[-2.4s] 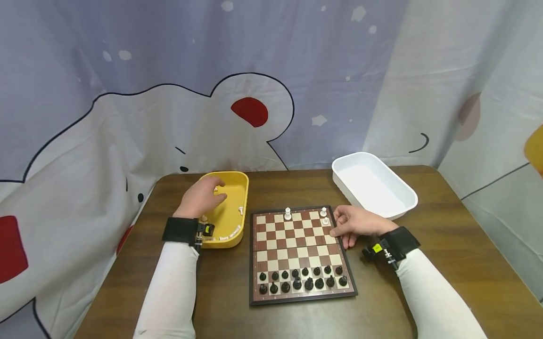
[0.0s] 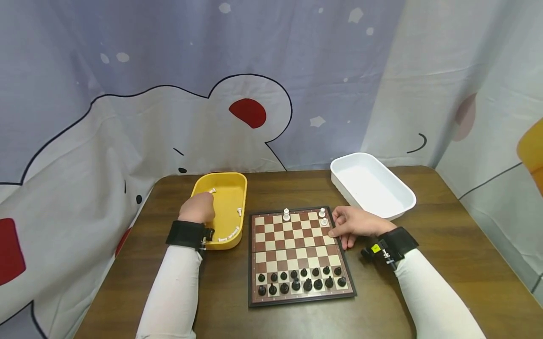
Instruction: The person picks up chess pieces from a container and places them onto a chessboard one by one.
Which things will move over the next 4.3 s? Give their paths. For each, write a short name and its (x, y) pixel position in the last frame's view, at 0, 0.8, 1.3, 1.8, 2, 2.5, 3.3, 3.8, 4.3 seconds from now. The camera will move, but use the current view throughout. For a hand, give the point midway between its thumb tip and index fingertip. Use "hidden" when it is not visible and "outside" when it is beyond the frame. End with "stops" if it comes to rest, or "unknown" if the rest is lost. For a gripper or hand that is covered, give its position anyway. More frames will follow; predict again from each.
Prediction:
white chess pawn: hidden hidden hidden hidden hidden (225, 200) (262, 197) (281, 205) (295, 213)
left hand: (211, 210) (212, 211) (210, 213) (215, 210) (216, 210) (224, 197) (260, 195) (278, 201) (293, 209)

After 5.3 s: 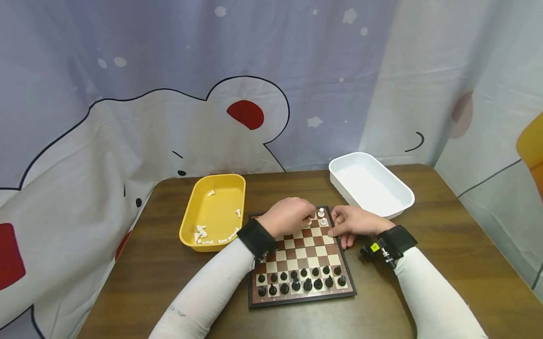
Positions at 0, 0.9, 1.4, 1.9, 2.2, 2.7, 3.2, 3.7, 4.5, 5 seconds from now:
left hand: (308, 217) (313, 219) (307, 215) (275, 199) (250, 191) (232, 194) (237, 207) (238, 209) stops

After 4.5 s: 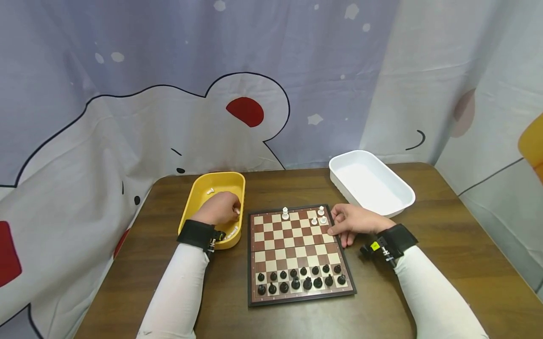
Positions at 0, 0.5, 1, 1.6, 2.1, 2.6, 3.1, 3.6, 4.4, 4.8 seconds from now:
white chess pawn: (237, 211) (236, 212) (237, 213) (236, 207) (237, 192) (254, 190) (272, 196) (289, 205) (302, 218) (305, 220)
left hand: (237, 212) (236, 211) (236, 213) (234, 206) (234, 194) (252, 191) (270, 197) (287, 204) (301, 216) (304, 217)

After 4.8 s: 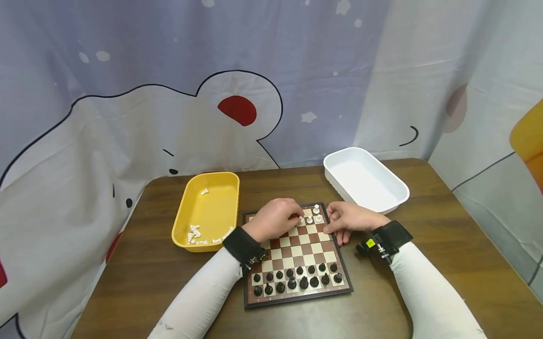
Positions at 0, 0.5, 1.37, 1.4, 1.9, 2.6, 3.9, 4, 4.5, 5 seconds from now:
left hand: (299, 216) (299, 217) (298, 215) (297, 215) (275, 200) (235, 191) (201, 223) (201, 223) (199, 226) (203, 230)

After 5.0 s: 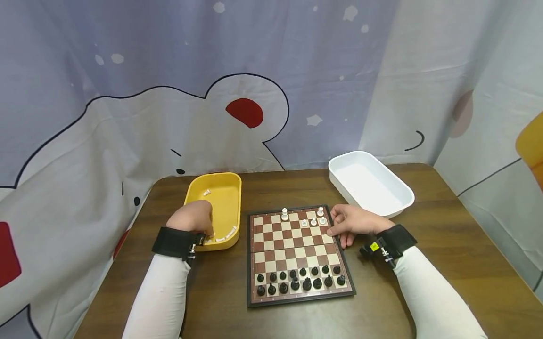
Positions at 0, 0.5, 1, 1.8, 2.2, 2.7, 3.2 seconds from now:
left hand: (208, 229) (209, 228) (210, 225) (219, 202) (235, 195) (256, 197) unknown

